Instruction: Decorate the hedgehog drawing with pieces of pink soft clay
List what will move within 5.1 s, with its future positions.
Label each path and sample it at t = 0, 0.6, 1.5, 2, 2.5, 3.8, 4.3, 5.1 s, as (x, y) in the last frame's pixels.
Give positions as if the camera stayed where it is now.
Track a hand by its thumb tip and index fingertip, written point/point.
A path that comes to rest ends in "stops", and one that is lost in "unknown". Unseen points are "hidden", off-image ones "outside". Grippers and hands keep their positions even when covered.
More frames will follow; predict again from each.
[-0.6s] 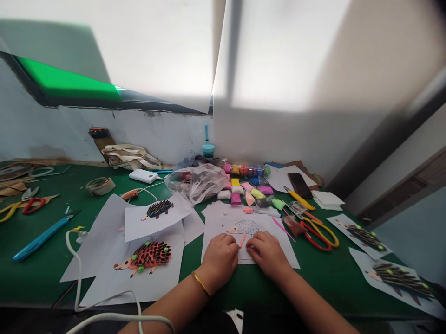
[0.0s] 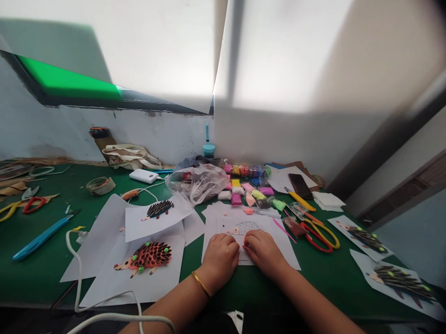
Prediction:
left hand: (237, 250)/(239, 251) (240, 250)/(243, 247) (234, 249)/(238, 250) (235, 249)/(239, 252) (236, 250)/(239, 252) (233, 251)/(236, 240) stops
right hand: (247, 245)/(245, 246) (245, 248)/(243, 239) (254, 216)/(249, 215) (248, 212)/(245, 213) (248, 210)/(246, 207) (246, 256)/(236, 248) (245, 257)/(234, 249) (250, 253)/(239, 242)

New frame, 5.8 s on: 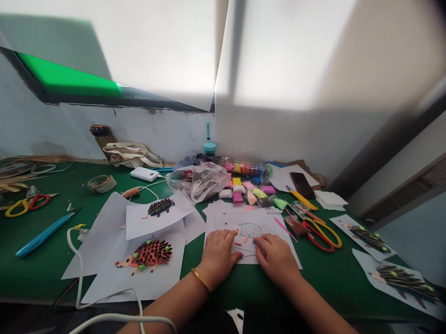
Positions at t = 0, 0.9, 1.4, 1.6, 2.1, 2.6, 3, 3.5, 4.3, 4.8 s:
small pink clay strip: (238, 245) (239, 241) (241, 244) (241, 244) (240, 240) (254, 244) (253, 250) (252, 248) stops
left hand: (240, 255)/(238, 235) (240, 256)/(237, 242) (240, 255)/(239, 245) (241, 256)/(240, 243) (240, 256)/(238, 242) (241, 256)/(237, 245) (243, 255)/(242, 253) (243, 258)/(251, 252) (243, 259)/(255, 251) (241, 254)/(246, 248)
right hand: (259, 246)/(253, 240) (252, 251)/(242, 242) (251, 253)/(241, 245) (250, 247)/(243, 241) (243, 243)/(241, 241) (255, 249)/(253, 245) (256, 247)/(254, 249) (256, 246)/(254, 249) (258, 240)/(250, 237) (267, 232)/(261, 227)

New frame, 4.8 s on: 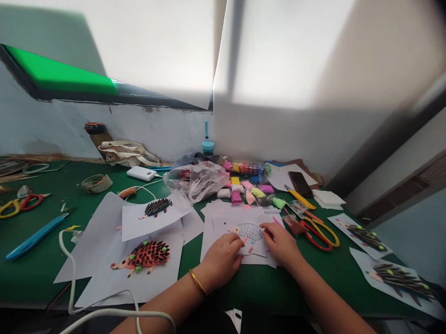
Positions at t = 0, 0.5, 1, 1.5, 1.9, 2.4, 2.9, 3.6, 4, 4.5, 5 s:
pink sculpting tool: (278, 223) (278, 223) (275, 224) (264, 227) (260, 228) (257, 236) (255, 240) (253, 243) stops
left hand: (239, 254)/(245, 248) (233, 242)/(234, 219) (245, 253)/(239, 227) (243, 260)/(246, 248) stops
right hand: (265, 231)/(260, 227) (286, 228)/(283, 227) (281, 228)/(277, 224) (264, 236)/(261, 231) (258, 241)/(253, 225) (257, 233)/(250, 233) (254, 237)/(250, 237) (253, 240)/(248, 241) (252, 240)/(249, 241) (253, 241)/(251, 243) (254, 243)/(252, 245)

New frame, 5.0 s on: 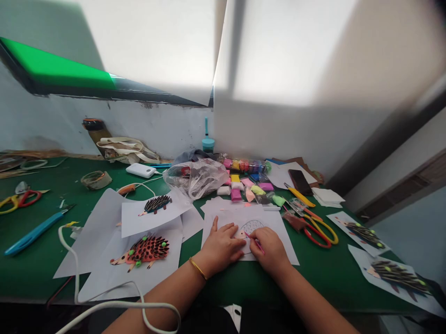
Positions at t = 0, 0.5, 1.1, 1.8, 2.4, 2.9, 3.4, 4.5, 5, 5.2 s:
paper with hedgehog outline drawing: (249, 228) (249, 228) (249, 228) (249, 228) (249, 228) (249, 228) (249, 229) (239, 226) stops
pink sculpting tool: (255, 241) (255, 243) (255, 240) (255, 244) (256, 244) (255, 241) (269, 242) (261, 239) (258, 242) (258, 243)
left hand: (242, 255)/(245, 245) (242, 255)/(245, 245) (242, 255)/(245, 245) (242, 255)/(245, 246) (242, 255)/(245, 245) (243, 255)/(245, 245) (244, 256)/(245, 244) (240, 246)/(239, 247) (236, 242)/(238, 245) (236, 242)/(238, 244)
right hand: (253, 240)/(251, 242) (253, 240)/(251, 243) (252, 238)/(250, 240) (254, 243)/(251, 245) (255, 242)/(253, 244) (252, 240)/(250, 242) (264, 239)/(260, 230) (257, 238)/(256, 237) (255, 241)/(253, 242) (255, 242)/(252, 242)

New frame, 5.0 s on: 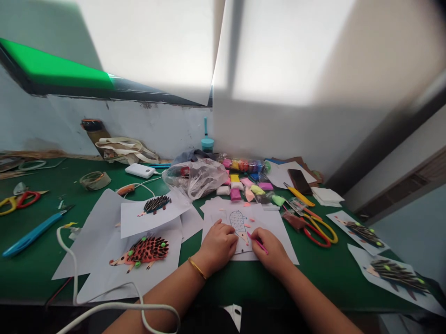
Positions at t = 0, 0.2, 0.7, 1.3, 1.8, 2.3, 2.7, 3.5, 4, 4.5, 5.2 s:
pink sculpting tool: (258, 242) (258, 243) (257, 244) (257, 246) (255, 249) (258, 245) (261, 240) (262, 240) (259, 233) (253, 234) (253, 234)
right hand: (255, 241)/(252, 242) (255, 242)/(252, 242) (254, 242)/(251, 242) (257, 245)/(253, 245) (258, 249)/(254, 249) (254, 243)/(251, 239) (259, 240)/(252, 233) (261, 243)/(253, 237) (263, 236)/(254, 232) (258, 239)/(247, 230) (258, 238)/(245, 229)

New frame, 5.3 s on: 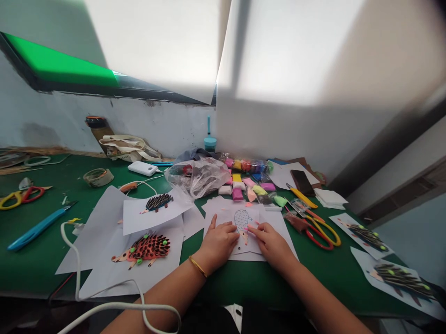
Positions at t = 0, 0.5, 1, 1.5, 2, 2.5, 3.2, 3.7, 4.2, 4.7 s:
pink sculpting tool: (254, 234) (249, 233) (250, 232) (247, 234) (250, 234) (250, 239) (251, 237) (250, 241) (251, 242) (260, 233)
right hand: (259, 237)/(246, 228) (254, 236)/(244, 230) (255, 237)/(244, 231) (253, 237)/(242, 232) (257, 239)/(245, 233) (261, 245)/(248, 238) (258, 242)/(246, 238) (258, 246)/(246, 241) (261, 246)/(247, 240) (266, 237)/(257, 233)

